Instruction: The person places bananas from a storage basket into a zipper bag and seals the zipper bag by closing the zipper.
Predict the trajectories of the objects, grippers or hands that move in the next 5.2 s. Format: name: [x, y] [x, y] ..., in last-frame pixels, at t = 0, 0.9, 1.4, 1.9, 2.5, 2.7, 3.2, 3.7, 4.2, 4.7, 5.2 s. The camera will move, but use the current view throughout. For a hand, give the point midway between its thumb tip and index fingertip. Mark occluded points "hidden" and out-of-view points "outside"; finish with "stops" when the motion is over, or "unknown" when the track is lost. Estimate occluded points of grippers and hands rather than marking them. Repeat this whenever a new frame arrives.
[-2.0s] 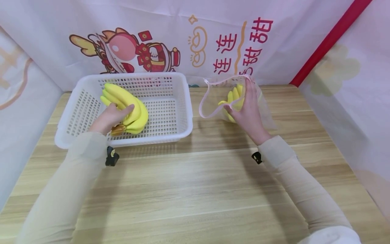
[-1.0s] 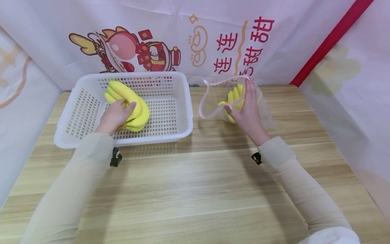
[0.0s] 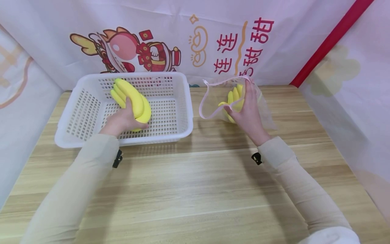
yellow banana bunch: [134, 102] [138, 95] [150, 86] [160, 80] [169, 83] [171, 83] [179, 89] [192, 93] [202, 95] [203, 91] [198, 87]
left hand: [136, 111] [142, 115] [149, 105] [156, 91] [157, 88] [157, 86] [160, 89] [170, 94] [184, 92] [181, 90] [172, 84]

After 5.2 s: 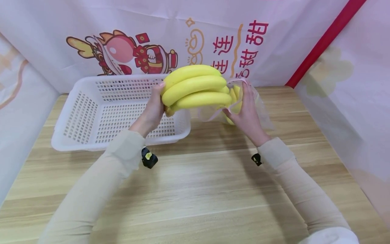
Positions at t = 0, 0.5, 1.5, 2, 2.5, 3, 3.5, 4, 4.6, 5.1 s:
yellow banana bunch: [195, 89] [198, 91] [211, 98] [212, 99] [214, 101] [213, 101] [213, 103] [214, 101] [217, 99] [220, 97]
clear zipper bag with pink seal: [238, 103] [237, 103] [236, 101] [234, 101] [231, 101] [230, 102] stops
left hand: [169, 86] [173, 88] [200, 95] [206, 100] [207, 106] [202, 103] [197, 97] [200, 94] [199, 88] [200, 90]
right hand: [229, 95] [228, 96] [224, 100] [221, 102] stops

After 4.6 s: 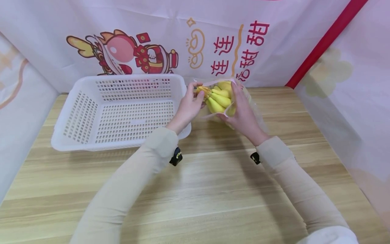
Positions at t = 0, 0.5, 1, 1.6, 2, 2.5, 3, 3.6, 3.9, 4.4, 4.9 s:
yellow banana bunch: [218, 99] [220, 98] [223, 97] [228, 97] [232, 98] [235, 93] [236, 92] [235, 102] [234, 103] [233, 101] [230, 97]
yellow banana bunch: hidden hidden [225, 114] [236, 115] [244, 114] [243, 114] [242, 114] [243, 118] [242, 119] [242, 118] [240, 114]
clear zipper bag with pink seal: [228, 103] [228, 102] [229, 101] [231, 97] [235, 94] [238, 89] [239, 90] [235, 95] [234, 95] [234, 94] [232, 89]
left hand: [200, 88] [201, 90] [200, 94] [199, 96] [193, 90] [191, 87] [188, 84] [193, 73] [194, 76] [192, 75] [190, 73]

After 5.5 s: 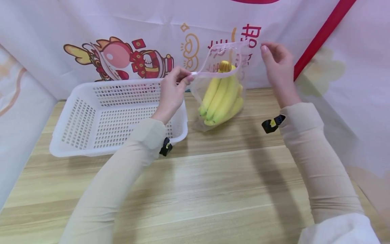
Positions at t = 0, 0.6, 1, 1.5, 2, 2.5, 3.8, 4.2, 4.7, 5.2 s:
yellow banana bunch: [232, 110] [233, 110] [233, 111] [233, 111] [232, 112] [230, 118] [231, 120] stops
clear zipper bag with pink seal: [222, 86] [221, 89] [221, 90] [221, 90] [221, 91] [221, 94] stops
left hand: [189, 76] [193, 76] [197, 76] [199, 75] [198, 73] [191, 70] [186, 67] stops
right hand: [257, 46] [207, 65] [198, 76] [202, 77] [204, 74] [219, 72] [228, 70] [224, 71] [226, 72] [235, 69]

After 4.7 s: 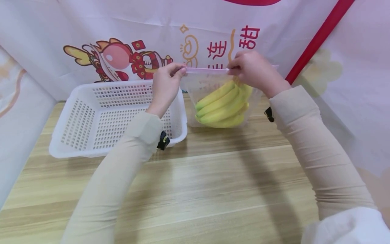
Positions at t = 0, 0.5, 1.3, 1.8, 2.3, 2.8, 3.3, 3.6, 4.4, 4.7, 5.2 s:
left hand: [183, 68] [182, 69] [182, 68] [183, 68] [182, 69] [182, 69] [185, 68] [181, 69] [178, 70] [176, 70] [173, 72]
right hand: [225, 73] [234, 70] [232, 71] [235, 70] [234, 72] [234, 71] [234, 71] [242, 70] [249, 69] [256, 67] [261, 68]

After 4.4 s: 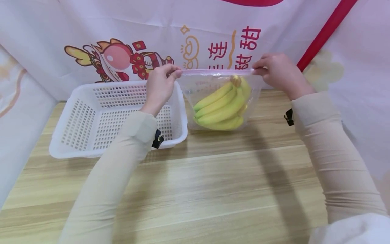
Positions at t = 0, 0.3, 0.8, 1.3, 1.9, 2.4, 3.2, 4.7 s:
yellow banana bunch: [223, 102] [222, 102] [220, 101] [223, 100] [224, 98] [223, 96] [223, 92] [233, 101]
yellow banana bunch: [229, 124] [229, 123] [227, 122] [227, 122] [226, 121] [225, 120] [222, 119] [234, 124]
clear zipper bag with pink seal: [221, 98] [220, 97] [218, 97] [220, 96] [220, 95] [218, 94] [219, 90] [229, 103]
left hand: [179, 71] [176, 71] [173, 73] [178, 73] [190, 90] [191, 94] [202, 99] [214, 107]
right hand: [250, 70] [257, 68] [262, 70] [261, 74] [255, 78] [242, 95] [232, 103] [249, 103]

